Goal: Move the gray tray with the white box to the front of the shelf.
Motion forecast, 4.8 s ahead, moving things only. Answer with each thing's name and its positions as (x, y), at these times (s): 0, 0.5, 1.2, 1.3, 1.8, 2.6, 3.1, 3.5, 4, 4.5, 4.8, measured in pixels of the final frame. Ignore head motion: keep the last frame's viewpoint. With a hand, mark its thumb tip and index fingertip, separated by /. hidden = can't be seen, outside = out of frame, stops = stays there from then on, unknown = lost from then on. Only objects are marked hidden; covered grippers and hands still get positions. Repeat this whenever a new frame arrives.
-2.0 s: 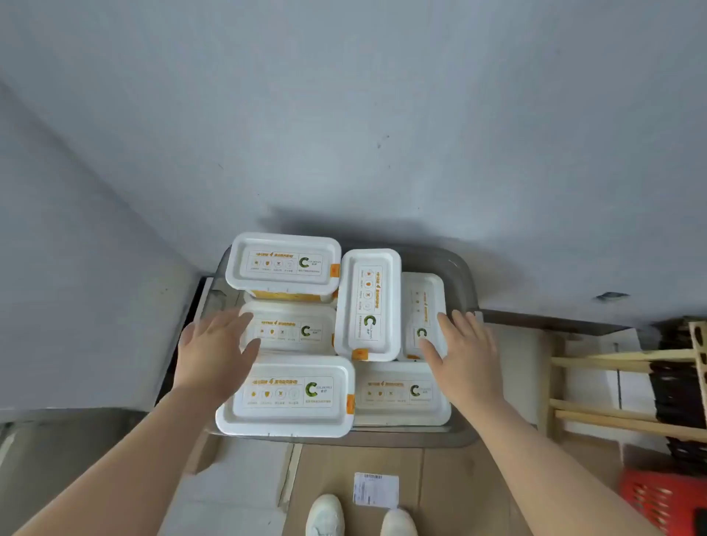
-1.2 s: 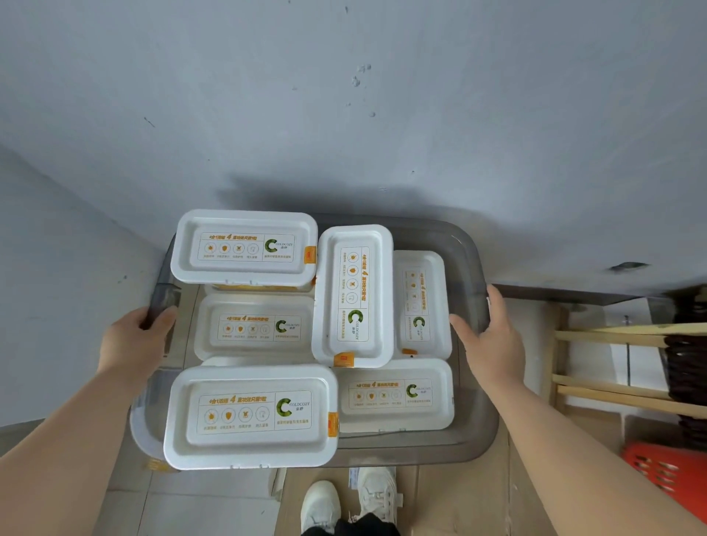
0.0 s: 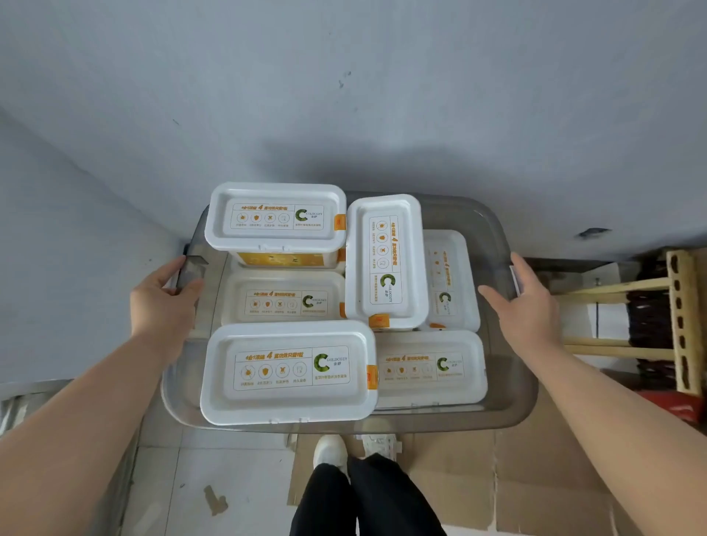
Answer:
gray translucent plastic tray: (351, 312) (483, 423) outside outside hidden hidden hidden hidden hidden hidden outside
white box with orange label: (277, 223) (377, 234) outside outside hidden hidden hidden hidden hidden hidden outside
white box with orange label: (387, 262) (557, 335) outside outside hidden hidden hidden hidden hidden hidden outside
white box with orange label: (289, 372) outside outside outside hidden hidden hidden hidden hidden hidden hidden
white box with orange label: (283, 298) (359, 362) outside outside hidden hidden hidden hidden hidden outside outside
left hand: (199, 276)/(184, 254) (227, 301)/(212, 256) outside/(621, 497) outside outside unknown
right hand: (484, 285)/(514, 254) (687, 396)/outside outside outside unknown

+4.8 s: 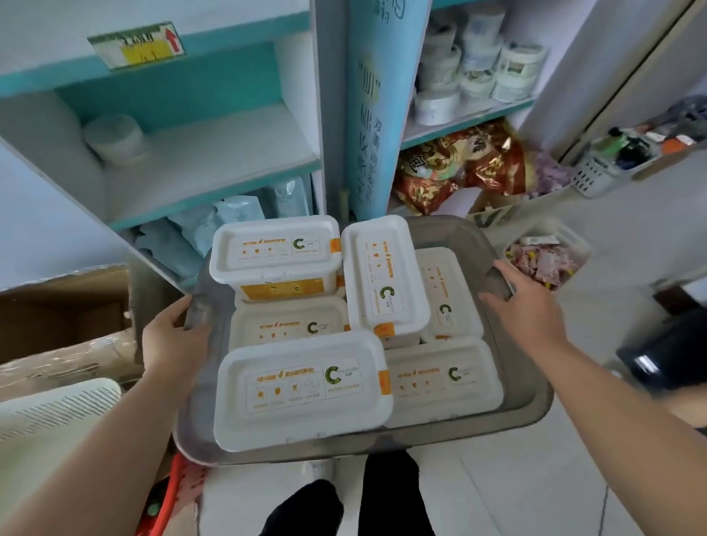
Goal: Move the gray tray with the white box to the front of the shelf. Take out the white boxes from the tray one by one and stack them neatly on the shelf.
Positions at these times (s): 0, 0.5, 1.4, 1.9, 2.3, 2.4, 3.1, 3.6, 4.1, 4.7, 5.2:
gray translucent plastic tray: (359, 337) (369, 265) (364, 258) (364, 264) stops
white box with orange label: (277, 256) (287, 223) (297, 228) (300, 234) (301, 236) (301, 235) (301, 235) (297, 236) (299, 244) (275, 193) (232, 75)
white box with orange label: (386, 277) (376, 222) (368, 226) (369, 229) (370, 229) (367, 224) stops
white box with orange label: (303, 390) (349, 307) (352, 292) (358, 302) (359, 305) (354, 301) stops
white box with orange label: (288, 325) (306, 287) (314, 284) (317, 290) stops
left hand: (204, 322)/(189, 294) (241, 292)/(217, 280) (262, 290)/(241, 279) (266, 298)/(245, 285) (268, 299)/(245, 286) (276, 296)/(253, 285) (299, 255)/(270, 230) (280, 267)/(254, 229) (281, 270)/(252, 222) (252, 203)/(212, 157) (126, 6)/outside
right hand: (481, 293)/(495, 259) (446, 222)/(449, 195) (425, 224)/(427, 202) (426, 233)/(429, 208) (424, 240)/(428, 210) (419, 242)/(424, 213) (372, 224)/(376, 200) (320, 249)/(326, 210) (327, 252)/(316, 200) (307, 199)/(296, 135) (264, 2)/outside

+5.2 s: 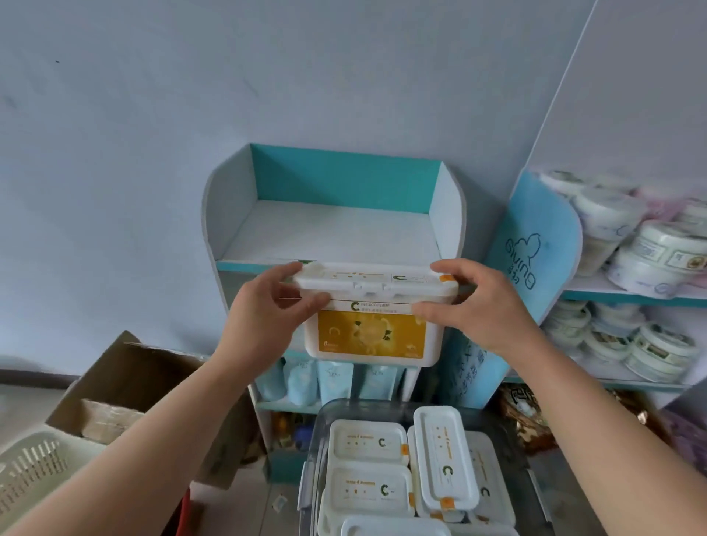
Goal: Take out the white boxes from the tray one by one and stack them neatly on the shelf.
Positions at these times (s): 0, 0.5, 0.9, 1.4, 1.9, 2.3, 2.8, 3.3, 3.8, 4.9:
white box with orange label: (373, 313) (347, 216) (321, 205) (311, 199) (307, 197) (298, 191) stops
white box with orange label: (445, 458) (445, 458) (445, 458) (445, 458) (445, 458) (445, 458) (445, 458) (445, 458) (449, 457) (396, 215)
left hand: (326, 293)/(303, 258) (310, 197)/(303, 183) (279, 178)/(276, 177) (266, 175)/(263, 169) (262, 172)/(258, 169) (270, 180)/(257, 170) (388, 322)/(386, 294) (415, 425)/(430, 396) (433, 433)/(431, 405) (362, 186)/(352, 189)
right hand: (412, 311)/(427, 268) (376, 212)/(393, 172) (336, 203)/(351, 171) (310, 185)/(336, 167) (307, 183)/(330, 165) (321, 184)/(341, 169) (422, 323)/(441, 303) (441, 470)/(469, 463) (451, 488)/(463, 471) (408, 216)/(425, 185)

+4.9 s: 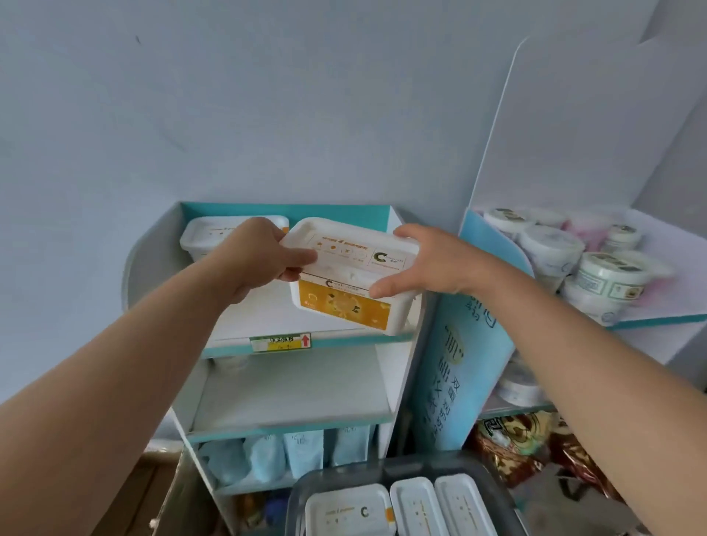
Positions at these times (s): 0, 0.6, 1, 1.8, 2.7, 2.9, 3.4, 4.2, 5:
white box with orange label: (353, 274) (347, 254) stops
white box with orange label: outside outside outside outside outside outside outside (315, 326) (246, 281)
left hand: (316, 258)/(304, 260) (321, 234)/(304, 233) (323, 233)/(304, 232) (355, 269)/(344, 256) outside outside outside (258, 312)/(246, 285) (201, 261)/(194, 261)
right hand: (370, 293)/(382, 252) (351, 262)/(367, 228) (352, 265)/(367, 234) (369, 272)/(387, 249) outside outside outside (351, 331)/(367, 260) (255, 276)/(272, 254)

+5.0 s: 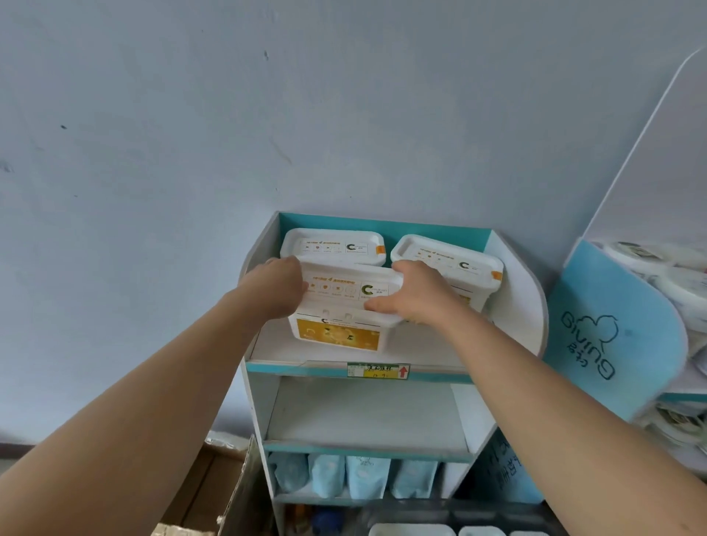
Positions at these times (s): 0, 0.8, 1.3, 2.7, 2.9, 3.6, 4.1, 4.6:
white box with orange label: (346, 304) (326, 309) stops
white box with orange label: outside outside outside outside outside outside (529, 480) (498, 308)
left hand: (305, 279)/(297, 279) (333, 266)/(319, 268) (447, 417)/(425, 399) outside outside outside (500, 487)/(457, 434) (465, 313)/(436, 283)
right hand: (363, 304)/(378, 279) (379, 290)/(393, 290) (474, 425)/(486, 399) outside outside outside (581, 527)/(555, 438) (532, 336)/(561, 302)

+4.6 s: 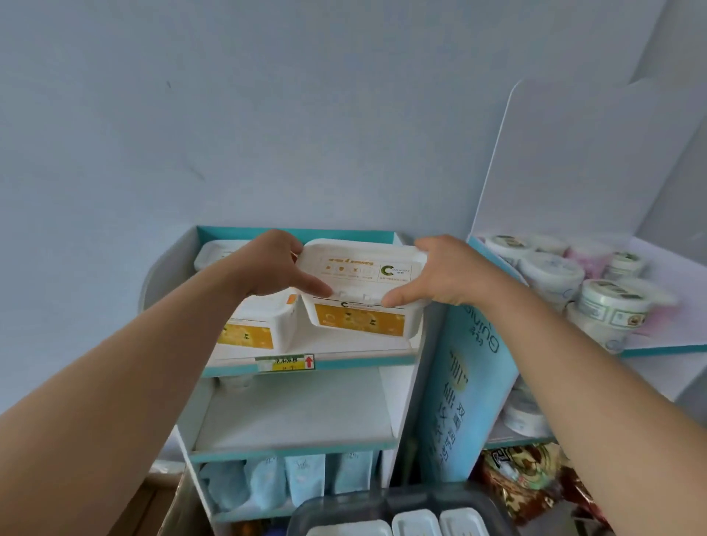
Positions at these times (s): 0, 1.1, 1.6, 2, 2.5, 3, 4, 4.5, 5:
white box with orange label: (362, 286) (351, 304) stops
white box with orange label: outside outside outside outside outside outside outside outside (325, 370)
left hand: (334, 293)/(319, 272) (326, 302)/(318, 283) (343, 283)/(335, 263) (385, 406)/(373, 382) outside outside outside outside/(323, 504) (296, 362)/(259, 334)
right hand: (381, 304)/(400, 274) (359, 313)/(381, 288) (370, 307)/(384, 285) (404, 410)/(419, 388) outside outside outside (410, 514)/(425, 469) (378, 307)/(401, 278)

